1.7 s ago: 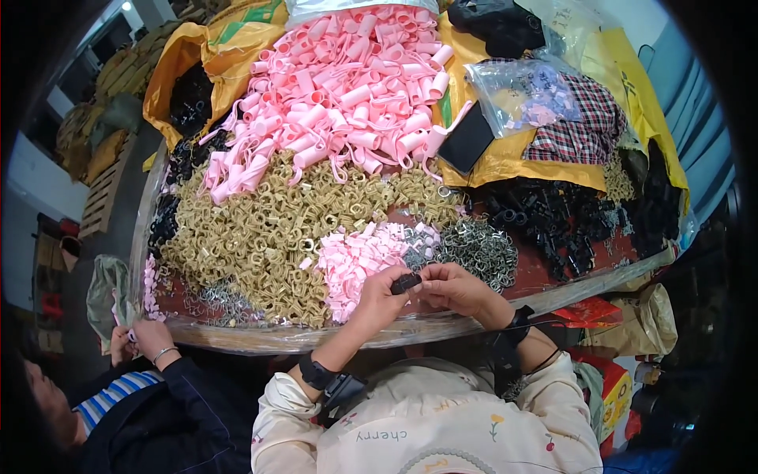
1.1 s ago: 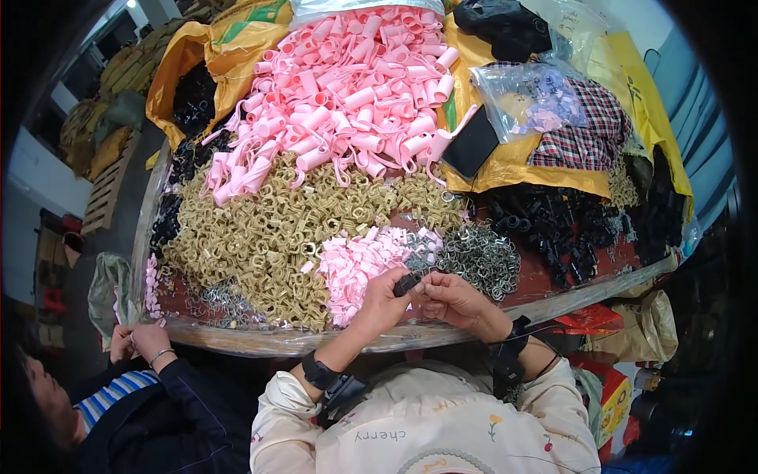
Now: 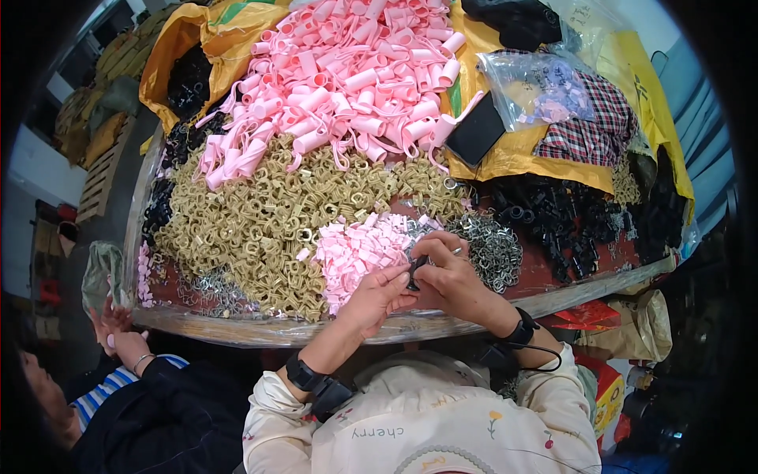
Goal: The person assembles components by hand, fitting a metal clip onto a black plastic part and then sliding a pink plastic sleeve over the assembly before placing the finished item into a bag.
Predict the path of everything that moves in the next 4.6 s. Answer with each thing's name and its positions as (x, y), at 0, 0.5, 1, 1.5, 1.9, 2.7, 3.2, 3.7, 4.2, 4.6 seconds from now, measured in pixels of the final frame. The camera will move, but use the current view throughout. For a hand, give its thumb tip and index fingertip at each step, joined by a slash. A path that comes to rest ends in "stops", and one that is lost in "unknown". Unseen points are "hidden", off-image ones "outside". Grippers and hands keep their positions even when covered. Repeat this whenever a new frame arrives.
black plastic part: (416, 271) (416, 272) (423, 249) (448, 249) (440, 254) (415, 264) (397, 271) (393, 264) (394, 265) (399, 266)
small metal clip: hidden hidden hidden (468, 258) (452, 250) (430, 260) (408, 269) (410, 267) (408, 271) (401, 276)
left hand: (405, 276)/(416, 269) (407, 278)/(419, 269) (415, 256)/(420, 250) (438, 259)/(449, 250) (429, 262)/(443, 255) (404, 272)/(416, 267) (384, 280)/(398, 271) (379, 274)/(395, 265) (379, 274)/(396, 266) (388, 280)/(399, 268)
right hand: (424, 287)/(426, 281) (424, 283)/(426, 277) (469, 254)/(471, 254) (469, 256)/(469, 260) (455, 257)/(452, 257) (435, 263)/(435, 271) (412, 273)/(417, 272) (417, 272)/(419, 270) (418, 275)/(420, 272) (415, 278)/(414, 274)

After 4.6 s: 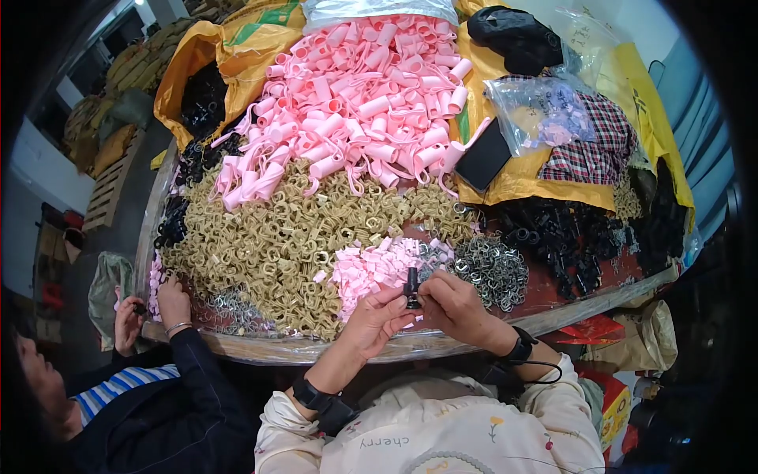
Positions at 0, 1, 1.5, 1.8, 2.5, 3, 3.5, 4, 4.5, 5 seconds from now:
black plastic part: (412, 288) (379, 250) (394, 239) (393, 249) (397, 266) (354, 239) (374, 238) (374, 239) (376, 242) (387, 244)
tan plastic ring: hidden hidden hidden (406, 264) (400, 274) (386, 259) (375, 246) (373, 246) (373, 248) (388, 251)
left hand: (402, 301)/(412, 290) (378, 265)/(378, 254) (391, 253)/(392, 240) (384, 260)/(390, 247) (388, 279)/(392, 270) (361, 250)/(358, 242) (371, 250)/(373, 243) (368, 252)/(373, 245) (378, 257)/(370, 243) (383, 257)/(386, 247)
right hand: (427, 299)/(427, 295) (408, 242)/(404, 238) (404, 243)/(401, 241) (412, 264)/(411, 259) (405, 269)/(412, 266) (423, 246)/(430, 242) (411, 248)/(413, 242) (419, 246)/(421, 244) (412, 236)/(411, 233) (408, 250)/(402, 239)

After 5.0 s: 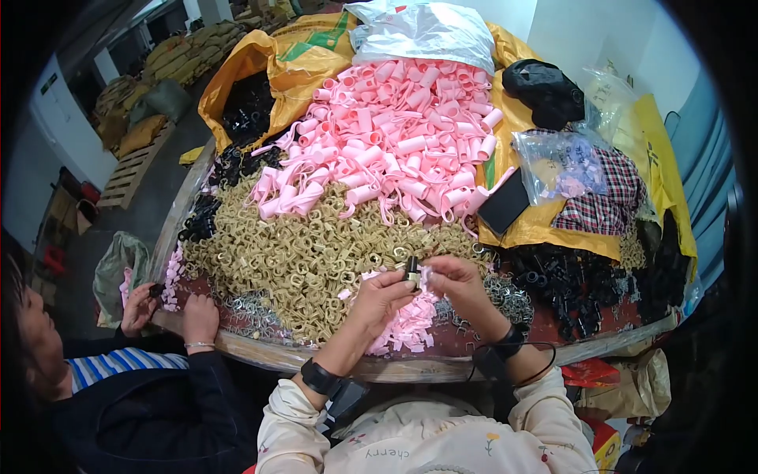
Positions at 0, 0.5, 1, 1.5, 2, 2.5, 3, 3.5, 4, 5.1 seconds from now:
black plastic part: (412, 271) (435, 277) (422, 241) (424, 254) (430, 289) hidden hidden hidden hidden hidden
black plastic part: hidden hidden hidden hidden hidden hidden hidden (523, 280) (412, 303) (457, 327)
pink plastic sleeve with strap: (477, 200) (477, 200) (481, 195) (449, 248) (449, 289) (502, 338) (591, 467) hidden hidden hidden
left hand: (407, 282)/(410, 274) (426, 291)/(433, 290) (421, 248)/(418, 240) (414, 253)/(419, 247) (431, 289)/(426, 271) (485, 330)/(478, 289) (529, 298)/(541, 279) (512, 279)/(519, 266) (401, 303)/(411, 295) (450, 334)/(455, 317)
right hand: (431, 279)/(427, 268) (432, 296)/(435, 282) (477, 204)/(474, 195) (447, 259)/(447, 235) (439, 304)/(436, 276) (487, 365)/(479, 319) (576, 471)/(598, 456) (536, 377)/(541, 362) (446, 334)/(448, 333) (462, 324)/(455, 324)

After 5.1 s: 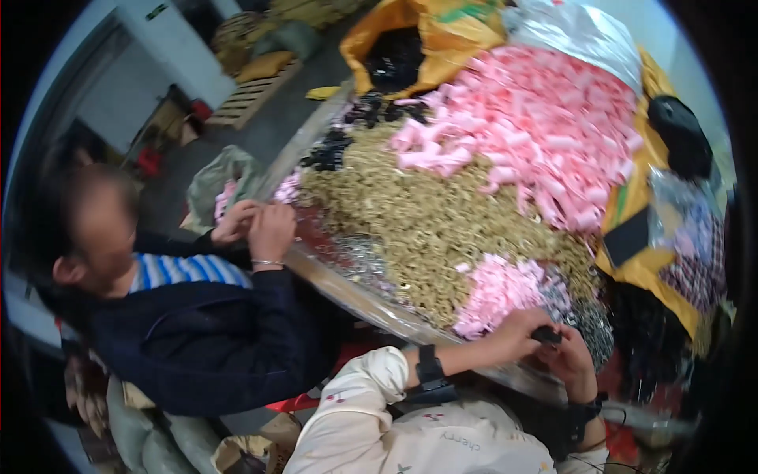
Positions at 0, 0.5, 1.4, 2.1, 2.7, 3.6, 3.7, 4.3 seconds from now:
black plastic part: (546, 337) (541, 330) (542, 322) (536, 339) (541, 318) (557, 320) (556, 319) hidden
left hand: (537, 341)/(549, 326) (539, 336)/(543, 321) (538, 323)/(547, 324) (533, 338)/(540, 337) (532, 319)/(539, 316) (547, 322)/(554, 319) (547, 322)/(554, 319) unknown
right hand: (552, 336)/(544, 333) (553, 330)/(548, 328) (550, 336)/(552, 334) (541, 349)/(545, 345) (565, 337)/(567, 335) (590, 326)/(594, 327) (588, 326)/(592, 328) (558, 324)/(556, 325)

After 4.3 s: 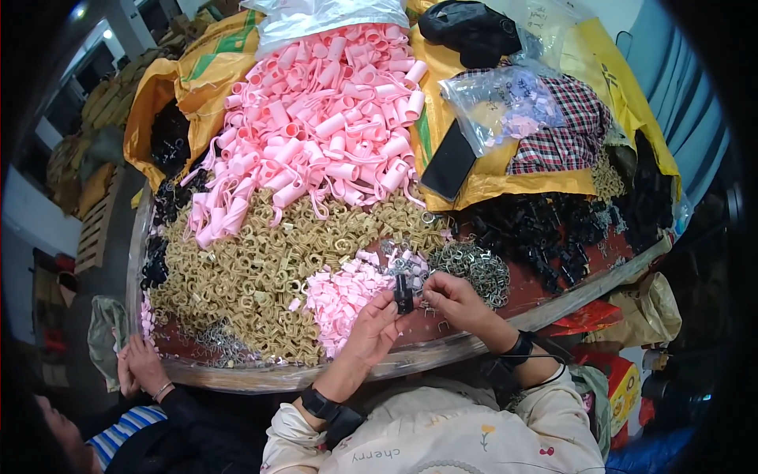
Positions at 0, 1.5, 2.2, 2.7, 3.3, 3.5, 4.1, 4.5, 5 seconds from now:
black plastic part: hidden (370, 289) (390, 272) (396, 280) (396, 290) (399, 291) (365, 283) (362, 279) (388, 283)
tan plastic ring: hidden hidden hidden hidden (417, 285) (402, 300) (375, 290) (359, 285) (388, 291)
small metal clip: (418, 293) (371, 294) hidden hidden hidden hidden hidden hidden hidden
right hand: (425, 293)/(426, 295) (405, 276)/(405, 270) (403, 267)/(403, 276) (410, 267)/(407, 277) (424, 279)/(423, 284) (411, 291)/(412, 295) (401, 331)/(403, 318) (399, 329)/(396, 321) (395, 299)/(395, 287)

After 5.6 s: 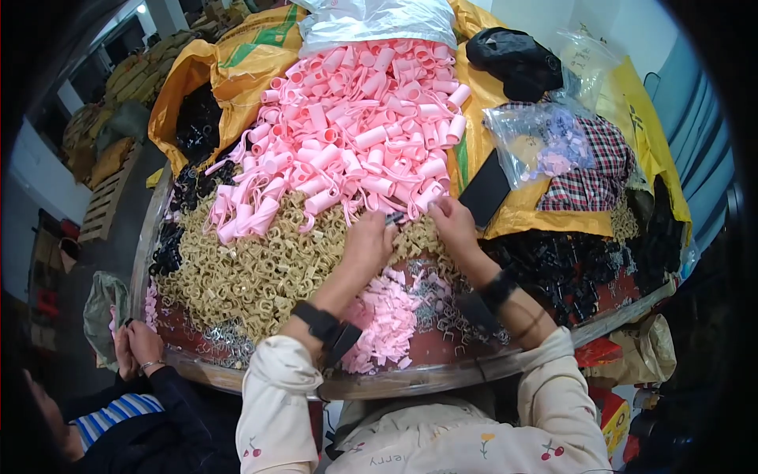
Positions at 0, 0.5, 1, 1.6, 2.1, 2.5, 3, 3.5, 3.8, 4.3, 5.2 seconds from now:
black plastic part: (393, 219) (391, 215) (432, 302) (467, 336) hidden hidden hidden hidden hidden hidden hidden
black plastic part: hidden hidden hidden hidden hidden hidden hidden (412, 278) (394, 307) (417, 320) (409, 315)
pink plastic sleeve with strap: (429, 197) (422, 211) (450, 309) (492, 351) (586, 424) (580, 461) hidden hidden hidden hidden hidden
left hand: (395, 228)/(387, 220) (386, 218)/(387, 216) (422, 300)/(425, 292) (464, 328)/(463, 304) (559, 409)/(570, 366) (571, 425)/(587, 408) (549, 311)/(555, 306) (413, 270)/(420, 269) (404, 313)/(404, 306) (429, 327)/(422, 324) (426, 316)/(426, 319)
right hand: (429, 208)/(435, 208) (418, 228)/(417, 203) (439, 320)/(439, 293) (468, 359)/(472, 315) (543, 433)/(566, 397) (559, 462)/(577, 445) (556, 390)/(566, 372) (454, 344)/(455, 341) (433, 330)/(435, 327) (436, 322)/(431, 315) (433, 324)/(437, 320)

